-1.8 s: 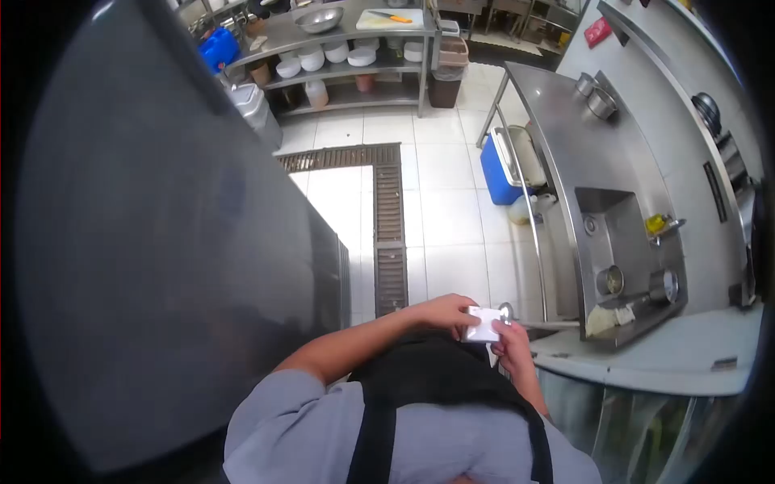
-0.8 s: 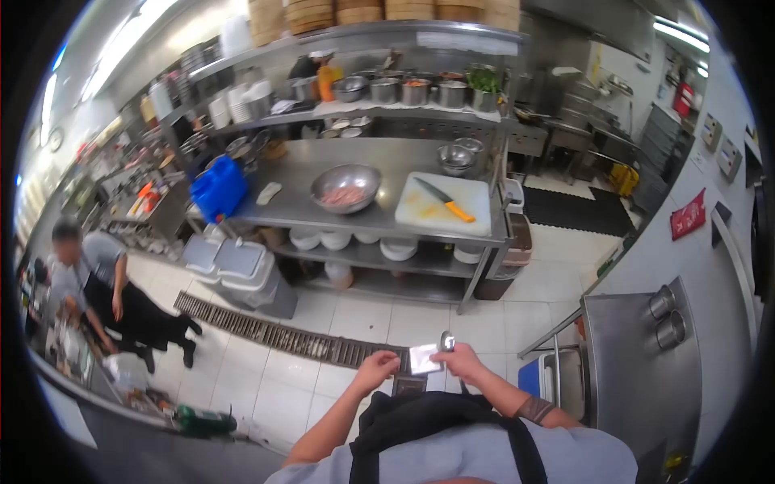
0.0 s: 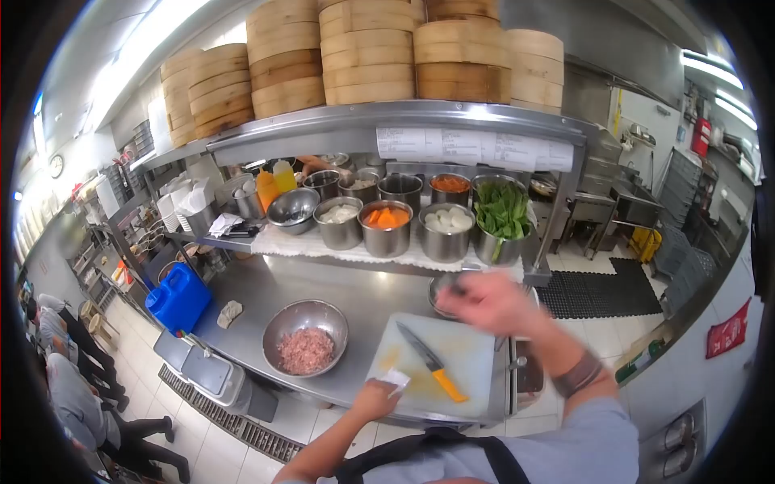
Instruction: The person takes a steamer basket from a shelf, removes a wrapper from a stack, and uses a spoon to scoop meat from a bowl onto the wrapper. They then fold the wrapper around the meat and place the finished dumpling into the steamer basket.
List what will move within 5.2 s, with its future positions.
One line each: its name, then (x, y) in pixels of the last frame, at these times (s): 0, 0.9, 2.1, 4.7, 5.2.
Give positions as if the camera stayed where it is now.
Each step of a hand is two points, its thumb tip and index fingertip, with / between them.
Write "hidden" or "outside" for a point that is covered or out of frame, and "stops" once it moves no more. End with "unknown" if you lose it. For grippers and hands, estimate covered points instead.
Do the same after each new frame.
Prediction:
metal spoon: (458, 290) (481, 20) (361, 35) hidden hidden
small bamboo steamer basket: hidden hidden hidden (144, 262) (237, 342)
stack of large pale bamboo steamers: (368, 51) (390, 45) (441, 53) stops
left hand: (397, 398)/(396, 382) (379, 82)/(315, 56) (306, 78)/(299, 41) (126, 279)/(113, 250) (242, 353)/(230, 345)
right hand: (443, 305)/(456, 306) (471, 48)/(491, 30) (324, 12)/(329, 22) (173, 112)/(185, 98) (332, 17)/(338, 20)

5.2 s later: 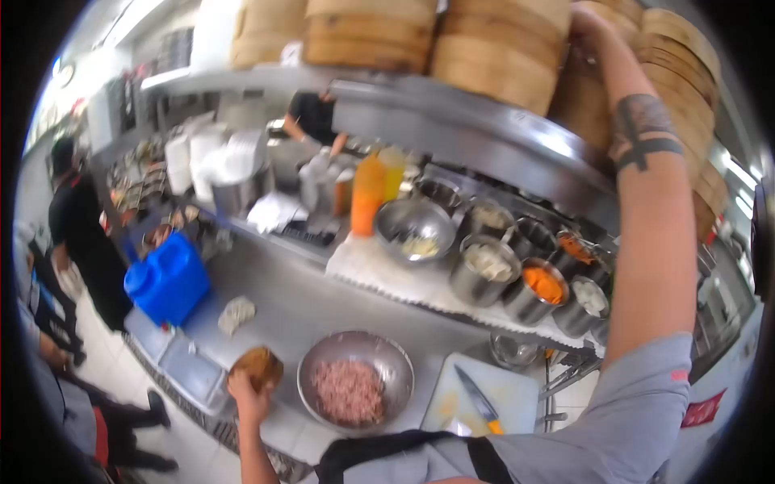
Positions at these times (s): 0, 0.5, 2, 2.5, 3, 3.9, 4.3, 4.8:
stack of dumpling wrappers in plastic: (458, 427) (458, 427) (458, 427) hidden hidden (455, 424) (474, 417) (424, 440)
metal spoon: hidden hidden (313, 447) (378, 441) (422, 441) (485, 434) (497, 411) (449, 469)
small bamboo steamer basket: (257, 369) (260, 359) (279, 319) (279, 319) (291, 303) (302, 304) stops
small bamboo steamer basket: hidden hidden (257, 439) (266, 359) (282, 345) stops
left hand: (271, 392)/(255, 381) (279, 387)/(273, 379) (238, 457)/(242, 437) (248, 367)/(232, 353) (282, 328)/(291, 322) (460, 436)/(461, 410) (482, 427)/(474, 396) (427, 470)/(413, 441)
right hand: (544, 11)/(543, 18) outside (292, 433)/(301, 451) (361, 444)/(364, 452) (415, 460)/(422, 466) (478, 431)/(477, 439) (489, 417)/(484, 418) (445, 431)/(432, 444)

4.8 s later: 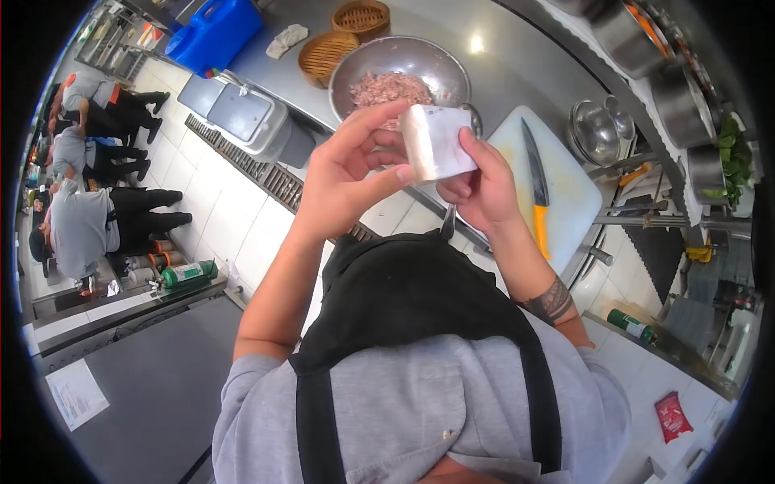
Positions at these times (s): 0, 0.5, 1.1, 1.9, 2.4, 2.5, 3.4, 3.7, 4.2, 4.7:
stack of dumpling wrappers in plastic: (438, 142) (209, 185) (168, 199) (454, 194) (500, 184) (502, 181) (548, 154) (558, 150) (574, 156) (580, 156)
metal spoon: (455, 200) (258, 215) (214, 167) (535, 225) (558, 240) (564, 244) (599, 270) (604, 268) (606, 267) (609, 273)
knife with yellow handle: (536, 188) (536, 188) (536, 188) (538, 180) (531, 179) (534, 186) (556, 209) (561, 203) (564, 200) (567, 205)
left hand: (413, 167)/(409, 111) (228, 192)/(215, 166) (196, 198)/(188, 196) (444, 187)/(455, 173) (499, 200)/(482, 163) (499, 196)/(481, 161) (530, 167)/(521, 126) (537, 162)/(528, 120) (548, 166)/(546, 123) (550, 161)/(548, 120)
right hand: (469, 131)/(445, 146) (253, 157)/(242, 170) (195, 169)/(202, 155) (518, 227)/(516, 234) (540, 221)/(548, 221) (551, 232)/(559, 231) (590, 270)/(598, 267) (593, 267)/(602, 265) (595, 264)/(606, 266) (598, 271)/(608, 268)

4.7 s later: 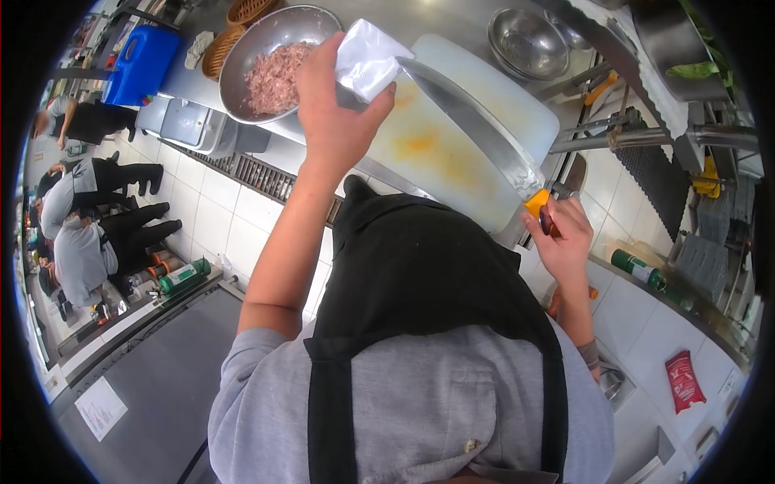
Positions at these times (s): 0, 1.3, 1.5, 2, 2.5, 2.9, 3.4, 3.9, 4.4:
stack of dumpling wrappers in plastic: (371, 60) (365, 60) (373, 62) (371, 72) (441, 122) (382, 103) (402, 123) (413, 124) (423, 139)
metal spoon: (547, 218) (543, 215) (544, 215) (535, 220) (545, 202) (500, 177) (474, 100) (454, 101) (455, 125)
knife with yellow handle: (484, 133) (482, 127) (485, 123) (480, 130) (505, 102) (477, 132) (431, 84) stops
left hand: (388, 84)/(345, 37) (381, 87)/(338, 33) (390, 91)/(350, 37) (379, 101)/(353, 50) (444, 152)/(434, 97) (398, 135)/(364, 80) (404, 167)/(385, 89) (413, 129)/(398, 136) (411, 130)/(405, 121)
right hand: (529, 215)/(544, 210) (524, 208)/(540, 208) (522, 209)/(538, 209) (516, 210)/(532, 217) (512, 188)/(531, 197) (490, 182)/(504, 179) (448, 100)/(438, 107) (430, 110)/(427, 113) (435, 130)/(433, 142)

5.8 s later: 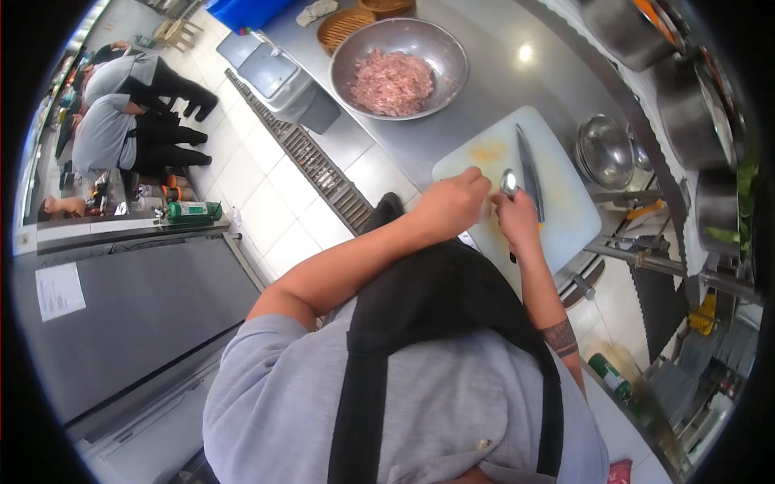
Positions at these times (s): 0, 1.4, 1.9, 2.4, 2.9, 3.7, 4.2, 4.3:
stack of dumpling wrappers in plastic: (487, 206) (474, 163) (471, 171) (475, 176) (471, 177) (476, 175) (480, 169) (480, 169)
metal spoon: (510, 197) (513, 193) (471, 219) (497, 178) (504, 174) (502, 177) (504, 162) (508, 161)
left hand: (477, 196)/(481, 191) (456, 157)/(464, 149) (472, 184)/(465, 149) (460, 188)/(482, 150) (445, 175)/(452, 149) (455, 155)/(458, 164) (454, 162)/(457, 152) (457, 163)/(459, 151)
right hand: (496, 197)/(498, 201) (504, 209)/(504, 203) (473, 228)/(475, 227) (473, 192)/(488, 182) (484, 185)/(496, 185) (488, 180)/(492, 172) (490, 171)/(504, 167) (493, 170)/(505, 168)

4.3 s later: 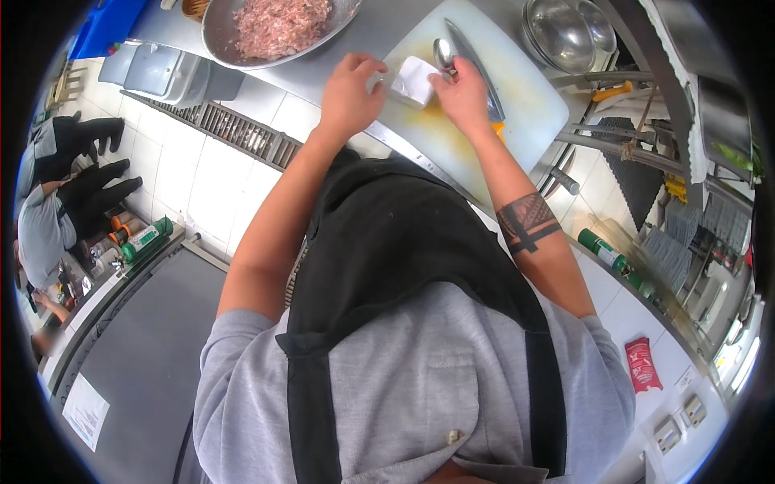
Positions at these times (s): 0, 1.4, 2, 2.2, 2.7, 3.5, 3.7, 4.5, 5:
stack of dumpling wrappers in plastic: (414, 80) (414, 84) (414, 82) (413, 79) (419, 74) (398, 73) (397, 74) (404, 72) (398, 68)
metal spoon: (446, 62) (496, 78) (444, 109) (443, 105) (437, 112) (434, 64) (432, 67) (462, 82) (431, 154)
left hand: (383, 82)/(381, 67) (387, 91)/(383, 78) (378, 100)/(393, 78) (374, 101)/(392, 72) (369, 82)/(376, 68) (373, 102)/(365, 82) (383, 111)/(368, 88) (390, 96)/(399, 78) (374, 79)/(380, 76)
right hand: (429, 77)/(444, 71) (492, 81)/(498, 77) (418, 89)/(428, 100) (423, 87)/(437, 94) (432, 82)/(442, 85) (413, 74)/(422, 75) (410, 78)/(419, 75) (447, 100)/(454, 101) (414, 152)/(416, 150)

